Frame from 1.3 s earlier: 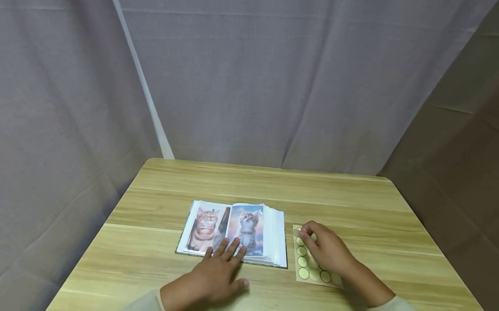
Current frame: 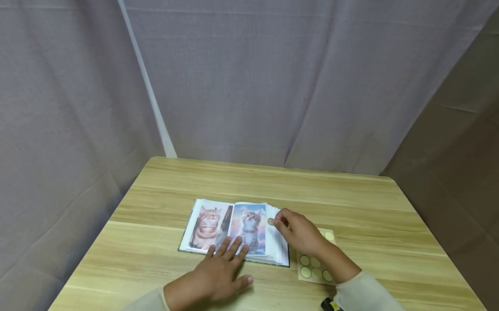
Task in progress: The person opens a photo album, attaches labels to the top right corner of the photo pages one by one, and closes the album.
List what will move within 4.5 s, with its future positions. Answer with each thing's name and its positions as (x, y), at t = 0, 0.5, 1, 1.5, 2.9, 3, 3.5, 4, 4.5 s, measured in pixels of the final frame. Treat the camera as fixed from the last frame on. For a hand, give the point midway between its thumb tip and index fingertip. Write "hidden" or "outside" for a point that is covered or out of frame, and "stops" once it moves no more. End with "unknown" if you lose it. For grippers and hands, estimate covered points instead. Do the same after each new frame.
round gold sticker: (271, 221) (264, 220) (256, 218) (251, 216) (244, 213) (243, 213) (240, 211) (237, 210) (235, 209)
right hand: (282, 222) (275, 220) (269, 219) (264, 218) (256, 214) (255, 214) (253, 211) (248, 209) (247, 208)

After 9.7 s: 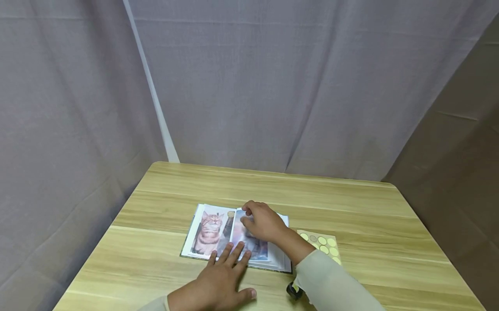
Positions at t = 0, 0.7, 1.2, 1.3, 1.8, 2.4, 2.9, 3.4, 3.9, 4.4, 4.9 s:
right hand: (250, 214) (264, 221) (275, 227) (278, 227) (289, 234) (301, 240) (306, 245) (309, 251) (318, 253) (328, 255) (333, 256)

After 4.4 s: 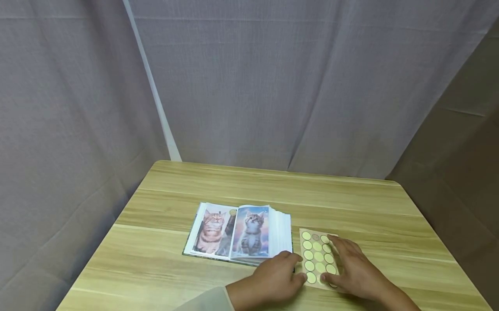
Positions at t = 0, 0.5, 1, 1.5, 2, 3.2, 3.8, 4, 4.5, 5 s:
left hand: (311, 265) (313, 262) (315, 256) (314, 248) (314, 239) (326, 247) (328, 247) (327, 249) (326, 250) (321, 241)
right hand: (330, 254) (335, 255) (335, 256) (335, 257) (332, 257) (332, 237) (332, 239) (332, 240) (333, 243) (333, 248)

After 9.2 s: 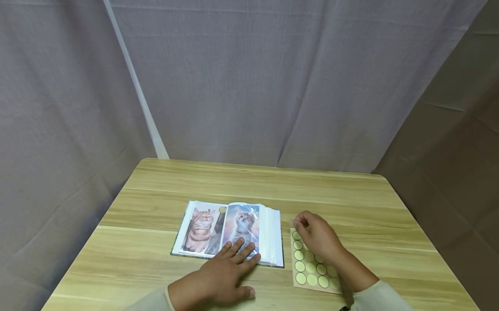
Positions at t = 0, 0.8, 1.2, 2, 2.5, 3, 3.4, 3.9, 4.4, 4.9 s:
round gold sticker: (292, 224) (277, 215) (272, 213) (267, 211) (264, 210) (260, 207) (256, 207) stops
right hand: (303, 222) (289, 215) (285, 213) (278, 210) (276, 207) (273, 205) (271, 204) (267, 204) stops

